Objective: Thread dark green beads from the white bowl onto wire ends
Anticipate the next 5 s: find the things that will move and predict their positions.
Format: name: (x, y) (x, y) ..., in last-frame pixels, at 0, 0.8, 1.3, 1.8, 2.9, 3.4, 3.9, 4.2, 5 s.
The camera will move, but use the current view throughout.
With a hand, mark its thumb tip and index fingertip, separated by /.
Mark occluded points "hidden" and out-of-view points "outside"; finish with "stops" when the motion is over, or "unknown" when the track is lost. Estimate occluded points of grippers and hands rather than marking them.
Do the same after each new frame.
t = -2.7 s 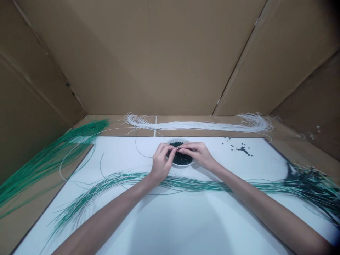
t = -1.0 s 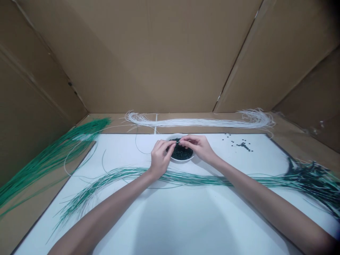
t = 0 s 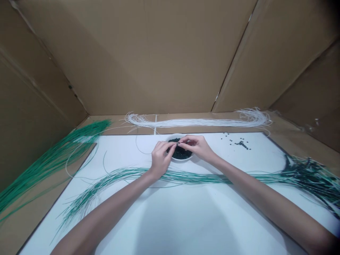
left hand: (175, 147)/(177, 144) (176, 147)/(178, 145) (173, 147)/(176, 142) (170, 144)/(171, 143) (169, 145)/(170, 144) (169, 145)/(171, 144) (168, 145)/(170, 144) (169, 145)/(171, 144) (172, 148)/(175, 148)
right hand: (180, 145)/(178, 144) (180, 146)/(178, 143) (180, 146)/(179, 145) (179, 153)/(177, 151) (182, 144)/(181, 141) (182, 144)/(181, 140) (182, 143)/(180, 140) (182, 143)/(181, 140) (186, 141)/(182, 143)

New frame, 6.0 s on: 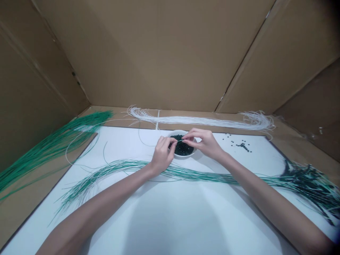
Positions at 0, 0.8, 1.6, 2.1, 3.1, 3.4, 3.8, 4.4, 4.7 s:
right hand: (184, 141)/(182, 141) (185, 141)/(182, 134) (185, 138)/(184, 136) (185, 138)/(184, 136) (186, 138)/(183, 133) (186, 138)/(182, 131) (185, 139)/(181, 132) stops

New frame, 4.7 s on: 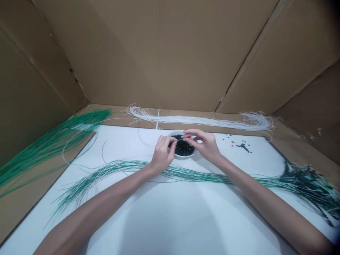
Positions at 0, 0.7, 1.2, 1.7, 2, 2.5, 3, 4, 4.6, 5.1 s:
right hand: (185, 140)/(183, 134) (185, 140)/(183, 140) (184, 143)/(184, 144) (184, 143)/(184, 144) (183, 148)/(181, 142) (186, 142)/(183, 141) (189, 139)/(184, 138) (189, 139)/(185, 137) (189, 138)/(184, 140) (189, 139)/(183, 141)

